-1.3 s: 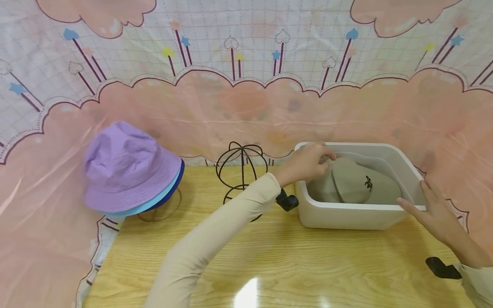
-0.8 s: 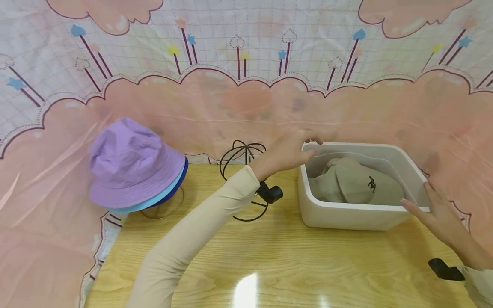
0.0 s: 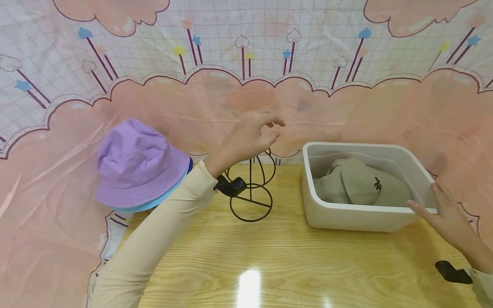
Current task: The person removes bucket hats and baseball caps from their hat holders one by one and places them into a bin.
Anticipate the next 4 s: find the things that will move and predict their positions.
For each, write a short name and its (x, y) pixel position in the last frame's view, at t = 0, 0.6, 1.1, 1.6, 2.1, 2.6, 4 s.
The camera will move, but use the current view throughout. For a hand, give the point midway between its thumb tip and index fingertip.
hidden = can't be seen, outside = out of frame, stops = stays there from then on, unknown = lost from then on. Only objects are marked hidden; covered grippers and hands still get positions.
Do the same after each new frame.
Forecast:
purple bucket hat: (139, 165) (139, 165) (139, 165) (139, 165) (139, 165) (146, 160) (147, 153)
left hand: (277, 129) (241, 122) (206, 122) (175, 120) (147, 122) (137, 137) (113, 124)

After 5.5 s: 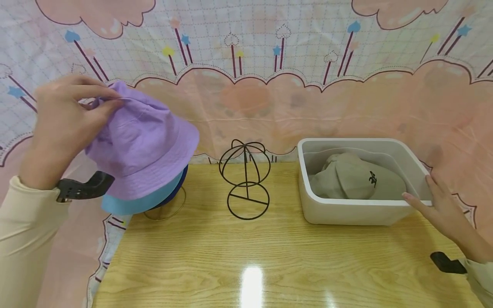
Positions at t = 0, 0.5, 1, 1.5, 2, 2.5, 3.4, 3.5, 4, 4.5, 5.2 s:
purple bucket hat: (143, 141) (165, 133) (195, 129) (229, 123) (258, 123) (281, 125) (318, 130) (323, 131) (344, 138) (361, 147) (366, 152)
left hand: (115, 99) (142, 89) (173, 81) (209, 72) (246, 68) (271, 75) (312, 84) (316, 86) (338, 95) (354, 109) (369, 116)

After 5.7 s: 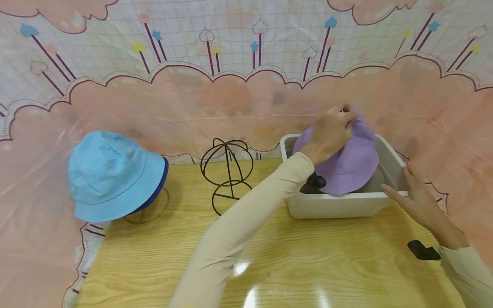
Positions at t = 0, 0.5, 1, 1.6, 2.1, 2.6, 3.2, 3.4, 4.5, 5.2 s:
purple bucket hat: (347, 157) (338, 160) (342, 164) (346, 168) (344, 167) (336, 165) stops
left hand: (350, 119) (354, 131) (359, 134) (358, 142) (349, 142) (341, 139) (316, 132) (303, 129) (253, 131) (207, 135)

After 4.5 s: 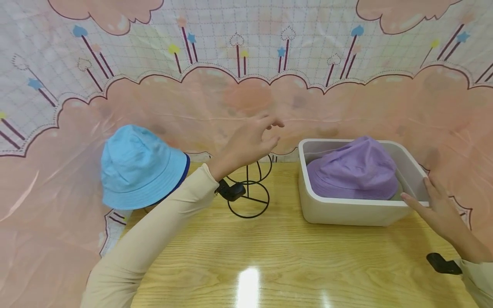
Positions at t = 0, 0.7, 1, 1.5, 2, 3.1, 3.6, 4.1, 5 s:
left hand: (277, 131) (232, 132) (210, 134) (178, 132) (149, 130) (118, 138) (123, 141) (116, 136) (106, 126)

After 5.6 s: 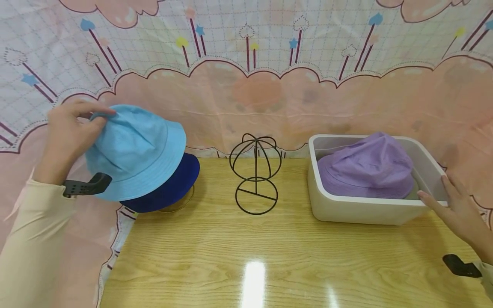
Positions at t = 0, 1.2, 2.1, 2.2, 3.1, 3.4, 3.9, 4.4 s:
light blue bucket hat: (136, 153) (162, 134) (220, 138) (227, 137) (295, 123) (315, 121) (342, 121) (358, 125)
left hand: (101, 113) (124, 80) (192, 76) (200, 74) (288, 58) (312, 57) (340, 61) (357, 71)

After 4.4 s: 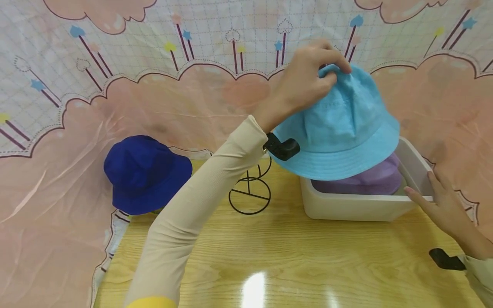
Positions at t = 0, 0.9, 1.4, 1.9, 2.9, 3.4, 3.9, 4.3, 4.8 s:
light blue bucket hat: (341, 124) (368, 142) (374, 156) (376, 160) (364, 159) stops
left hand: (336, 71) (366, 99) (372, 120) (375, 129) (330, 126) (300, 128) (260, 127) (236, 130) (214, 133)

